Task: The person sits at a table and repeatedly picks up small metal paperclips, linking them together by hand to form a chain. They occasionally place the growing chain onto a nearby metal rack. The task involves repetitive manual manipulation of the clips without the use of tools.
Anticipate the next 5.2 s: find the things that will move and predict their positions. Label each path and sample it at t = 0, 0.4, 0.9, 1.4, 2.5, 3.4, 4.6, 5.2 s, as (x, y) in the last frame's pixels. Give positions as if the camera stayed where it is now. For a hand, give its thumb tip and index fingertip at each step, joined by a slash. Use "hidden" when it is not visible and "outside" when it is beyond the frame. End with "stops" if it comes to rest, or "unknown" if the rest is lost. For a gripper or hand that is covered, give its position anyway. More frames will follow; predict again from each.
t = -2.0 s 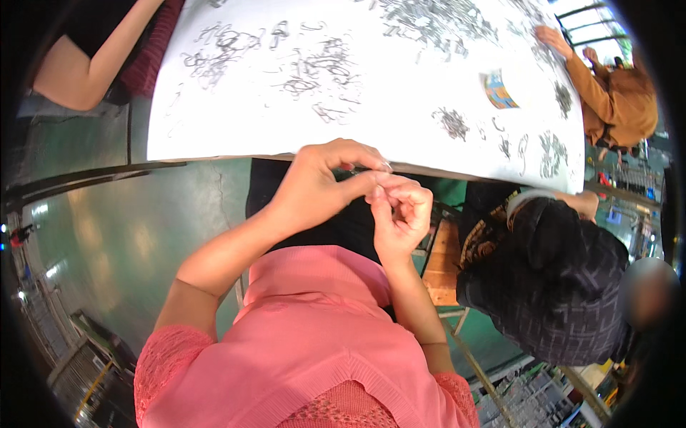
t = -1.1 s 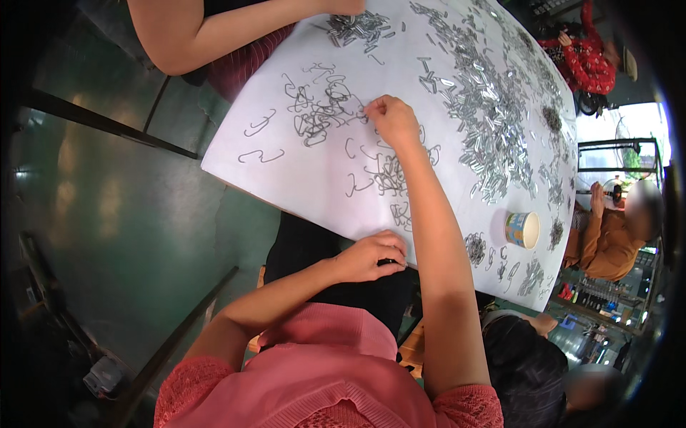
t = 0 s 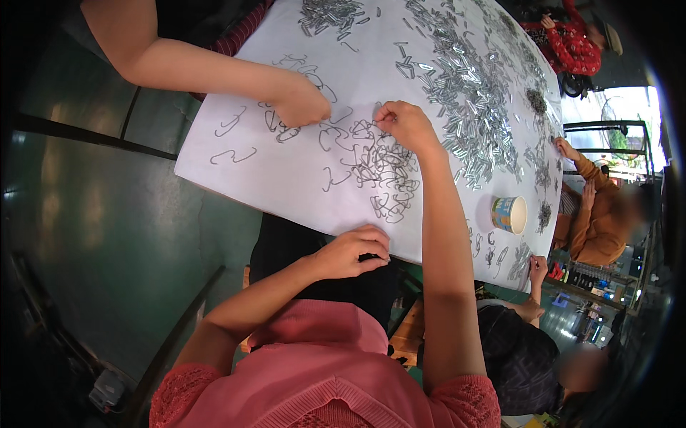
linked metal clip chain: (377, 258) (376, 257) (375, 257) (376, 255) (376, 258) (377, 261) (388, 270) (414, 286)
bent wire hook: hidden hidden hidden hidden (382, 115) hidden (421, 249) (423, 285)
left hand: (383, 266)/(384, 261) (382, 264)/(382, 260) (381, 264)/(382, 260) (381, 264)/(382, 259) (381, 267)/(384, 261) (383, 268)/(385, 263) (389, 274)/(394, 269) (398, 271)/(413, 256)
right hand: (382, 126)/(381, 120) (365, 121)/(364, 116) (371, 124)/(367, 120) (404, 127)/(405, 121) (383, 125)/(388, 123) (443, 169)/(446, 166) (423, 258)/(436, 244) (420, 292)/(434, 292)

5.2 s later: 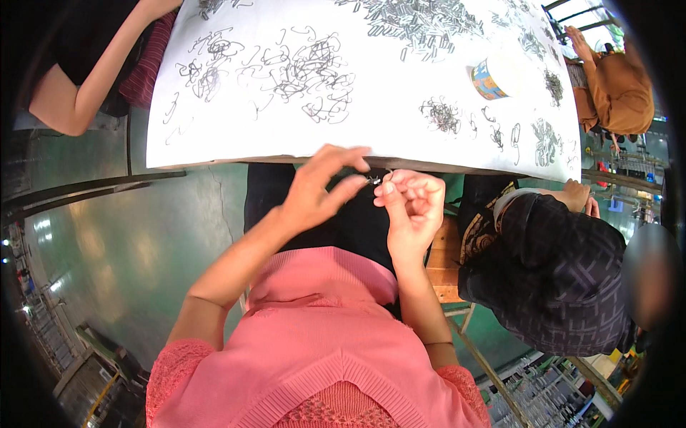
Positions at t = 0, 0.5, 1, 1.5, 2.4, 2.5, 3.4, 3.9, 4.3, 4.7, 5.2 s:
linked metal clip chain: (374, 180) (366, 179) (359, 184) (350, 181) (326, 173) (325, 174) (337, 169) (358, 173) (365, 169) (374, 169) (360, 169)
bent wire hook: hidden hidden hidden hidden (262, 58) (261, 59) (342, 102) (369, 163) (387, 169) (385, 175) (370, 174)
left hand: (357, 171)/(365, 147) (396, 61)/(395, 54) (374, 47)/(373, 42) (349, 161)/(352, 161) (328, 181)/(327, 171) (327, 181)/(326, 170) (338, 176)/(337, 169) (350, 178)/(352, 168) (355, 139)/(361, 126) (417, 56)/(420, 53) (402, 59)/(403, 56)
right hand: (386, 186)/(407, 181) (370, 192)/(389, 190) (363, 192)/(379, 190) (357, 192)/(375, 188) (277, 55)/(272, 53) (276, 54)/(270, 53) (347, 107)/(342, 105) (367, 166)/(368, 168) (382, 178)/(383, 177) (382, 182)/(386, 181) (369, 180)/(372, 176)

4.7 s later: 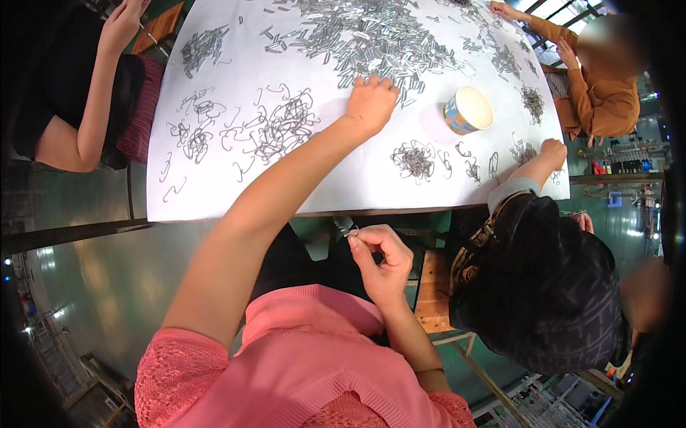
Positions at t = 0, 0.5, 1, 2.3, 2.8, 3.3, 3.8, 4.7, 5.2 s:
linked metal clip chain: (345, 227) (332, 228) (314, 227) (298, 240) (301, 240) (304, 241) (303, 241) (299, 245) (295, 241)
bent wire hook: (355, 231) (342, 232) (323, 228) hidden hidden hidden hidden hidden hidden
left hand: (388, 101)/(391, 97) (375, 106)/(376, 102) (318, 204)/(318, 204) (297, 245)/(293, 239) (298, 245)/(294, 238) (302, 247)/(298, 240) (300, 248)/(298, 239) (300, 251)/(295, 245) (296, 247)/(292, 241)
right hand: (353, 238)/(356, 236) (341, 237)/(344, 233) (324, 233)/(326, 231) (291, 112)/(275, 115) (294, 98)/(283, 102) (276, 118)/(268, 122) (277, 129)/(282, 123) (228, 134)/(215, 139) (240, 158)/(246, 155)

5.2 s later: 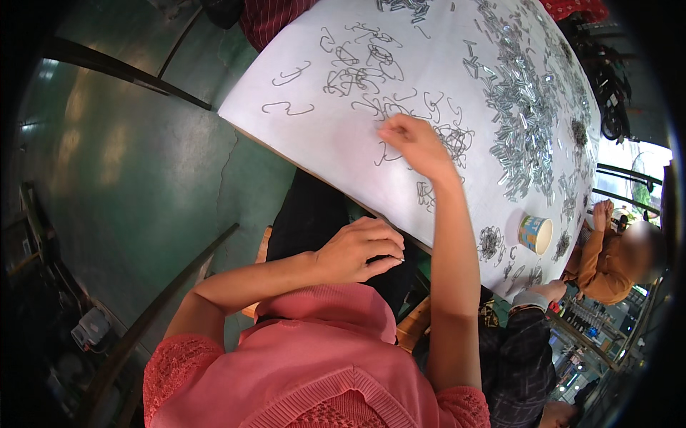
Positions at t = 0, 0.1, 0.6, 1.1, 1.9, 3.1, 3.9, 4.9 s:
linked metal clip chain: (400, 259) (399, 256) (401, 256) (402, 249) (395, 222) (396, 243) (397, 241) (395, 231)
left hand: (395, 263)/(398, 258) (394, 261)/(397, 257) (397, 258)/(400, 254) (402, 257)/(406, 251) (398, 229)/(400, 222) (399, 250)/(403, 244) (399, 247)/(402, 240) (401, 237)/(404, 230)
right hand: (383, 135)/(386, 136) (430, 154)/(428, 157) (483, 204)/(486, 200) (342, 90)/(347, 90) (502, 227)/(505, 223) (385, 71)/(383, 72) (407, 66)/(395, 65) (398, 78)/(388, 75)

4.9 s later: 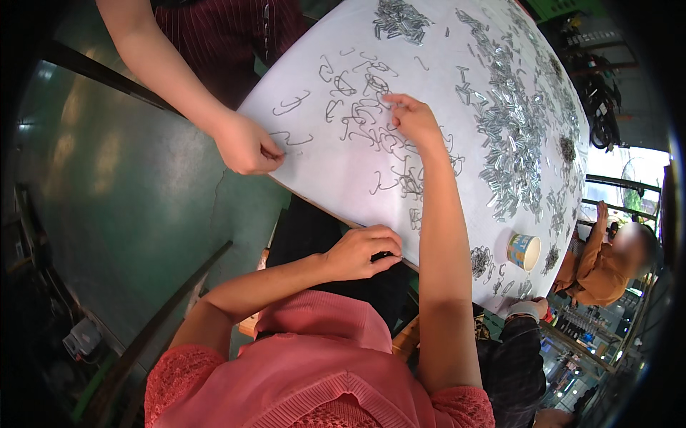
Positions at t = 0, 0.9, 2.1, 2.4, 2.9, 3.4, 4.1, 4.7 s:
right hand: (394, 107)/(384, 103) (398, 82)/(394, 78) (357, 62)/(364, 57) (383, 41)/(380, 43) (349, 58)/(351, 53) (356, 53)/(355, 56) (386, 68)/(385, 68) (447, 89)/(443, 90)

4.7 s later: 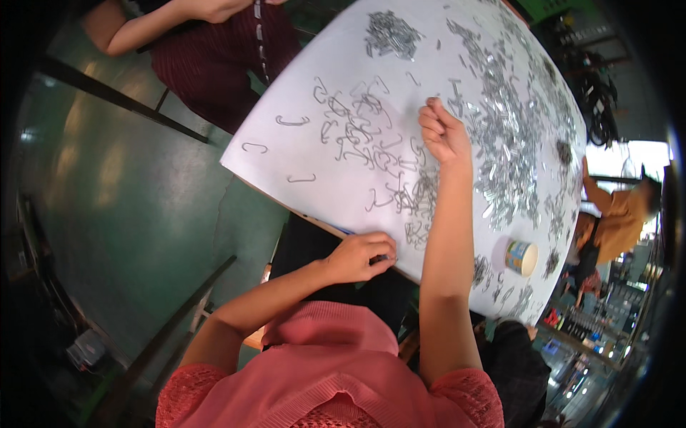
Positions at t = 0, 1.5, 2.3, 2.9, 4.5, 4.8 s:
linked metal clip chain: (384, 258) (380, 262) (381, 264) (393, 276) (420, 297) (418, 293)
bent wire hook: hidden hidden (392, 132) (406, 280) (418, 298) (418, 295)
flat silver metal link: hidden hidden hidden hidden (467, 191) (428, 278)
left hand: (390, 262)/(391, 257) (386, 265)/(388, 260) (387, 269)/(389, 264) (391, 281)/(397, 274) (461, 197)/(457, 190) (423, 281)/(423, 278)
right hand: (435, 101)/(431, 102) (381, 128)/(380, 122) (398, 135)/(398, 133) (411, 280)/(407, 281) (418, 301)/(419, 300) (417, 299)/(418, 298)

